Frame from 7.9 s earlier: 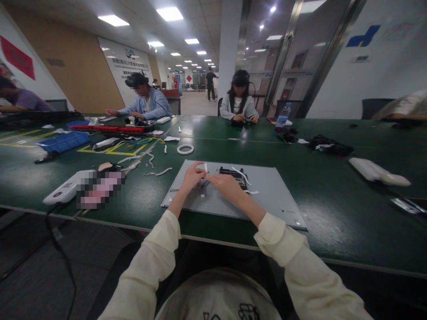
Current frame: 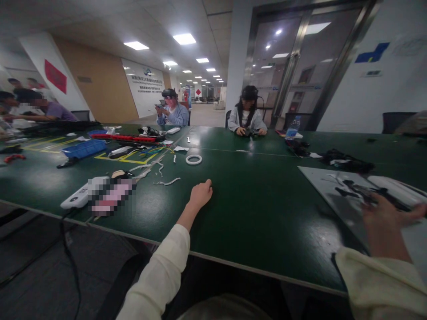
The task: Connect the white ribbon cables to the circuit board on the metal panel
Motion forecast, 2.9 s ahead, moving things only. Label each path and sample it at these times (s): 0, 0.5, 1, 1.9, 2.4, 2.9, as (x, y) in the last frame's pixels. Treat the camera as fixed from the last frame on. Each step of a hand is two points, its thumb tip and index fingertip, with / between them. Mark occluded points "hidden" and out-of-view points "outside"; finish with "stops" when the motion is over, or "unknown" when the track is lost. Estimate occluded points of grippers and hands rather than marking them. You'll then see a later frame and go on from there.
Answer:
left hand: (211, 188)/(211, 186) (211, 188)/(211, 186) (210, 186)/(209, 183) (201, 173)/(202, 173) (216, 182)/(217, 182) (215, 180)/(216, 182)

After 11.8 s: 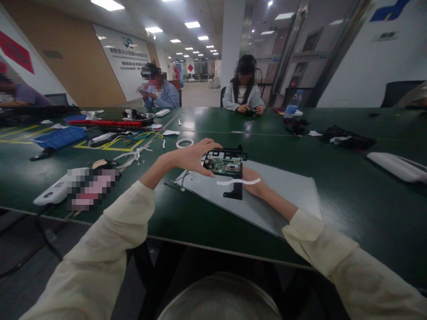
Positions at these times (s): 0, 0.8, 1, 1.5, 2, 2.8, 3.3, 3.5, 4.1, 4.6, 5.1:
grey metal panel: (252, 192) (258, 196) (258, 196) (236, 189) (230, 193) stops
circuit board in black bracket: (225, 164) (250, 184) (240, 182) (240, 182) (240, 182) (229, 181) stops
white strip on grey wires: (199, 182) (202, 194) stops
white ribbon strip: (282, 172) (309, 184) (301, 182) (273, 173) (265, 174) (264, 174) (264, 167) (248, 164) (234, 168) (234, 167) (252, 170)
white ribbon strip: (238, 181) (244, 196) stops
left hand: (213, 177)/(224, 149) (233, 181)/(236, 158) (210, 157)/(208, 151) (196, 172)/(190, 164) (200, 182)/(192, 164) (220, 191)/(221, 162) (219, 190)/(221, 160) (229, 172)/(231, 155) (230, 162)/(225, 167) (229, 161)/(226, 167) (226, 163)/(227, 165)
right hand: (237, 174)/(234, 171) (310, 187)/(305, 189) (302, 185)/(297, 187) (276, 174)/(273, 174) (269, 176)/(266, 176) (268, 176)/(265, 176) (266, 169)/(265, 170) (249, 165)/(250, 166) (238, 171)/(232, 166) (242, 173)/(237, 168) (257, 179)/(252, 177)

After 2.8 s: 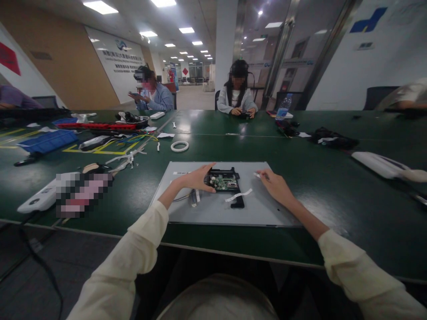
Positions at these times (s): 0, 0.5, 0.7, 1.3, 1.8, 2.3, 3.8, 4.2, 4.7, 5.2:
white ribbon strip: (258, 174) (257, 168) (241, 165) (228, 169) (228, 168) (246, 171) (230, 166) (230, 169) (233, 173) (234, 174)
left hand: (215, 192)/(216, 163) (214, 191)/(216, 162) (223, 173)/(225, 156) (224, 163)/(220, 168) (223, 162)/(221, 168) (220, 164)/(222, 166) (227, 175)/(228, 167) (224, 176)/(227, 165) (226, 176)/(229, 169) (226, 176)/(229, 170)
right hand: (261, 176)/(258, 177) (259, 169)/(258, 170) (242, 166)/(243, 167) (232, 172)/(226, 167) (236, 173)/(231, 169) (251, 179)/(246, 177) (236, 170)/(236, 167) (236, 171)/(235, 168) (235, 171)/(235, 168) (240, 178)/(237, 174)

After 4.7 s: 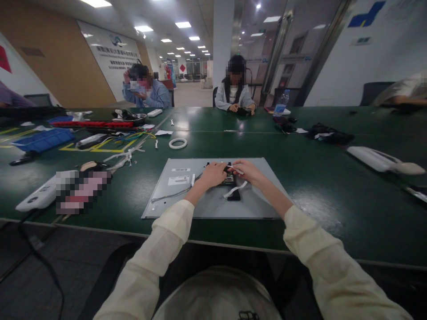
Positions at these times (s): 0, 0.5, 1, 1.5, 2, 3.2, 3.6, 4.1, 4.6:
left hand: (224, 172)/(227, 165) (224, 172)/(227, 166) (224, 172)/(227, 166) (224, 172)/(227, 166) (224, 172)/(228, 165) (235, 183)/(234, 190) (232, 186)/(229, 192) (227, 190)/(224, 194) (232, 184)/(227, 191)
right hand: (233, 167)/(233, 164) (238, 173)/(235, 170) (236, 172)/(237, 172) (238, 173)/(239, 173) (248, 177)/(245, 176) (245, 180)/(245, 177) (243, 183)/(243, 183) (242, 187)/(246, 182) (242, 187)/(245, 183)

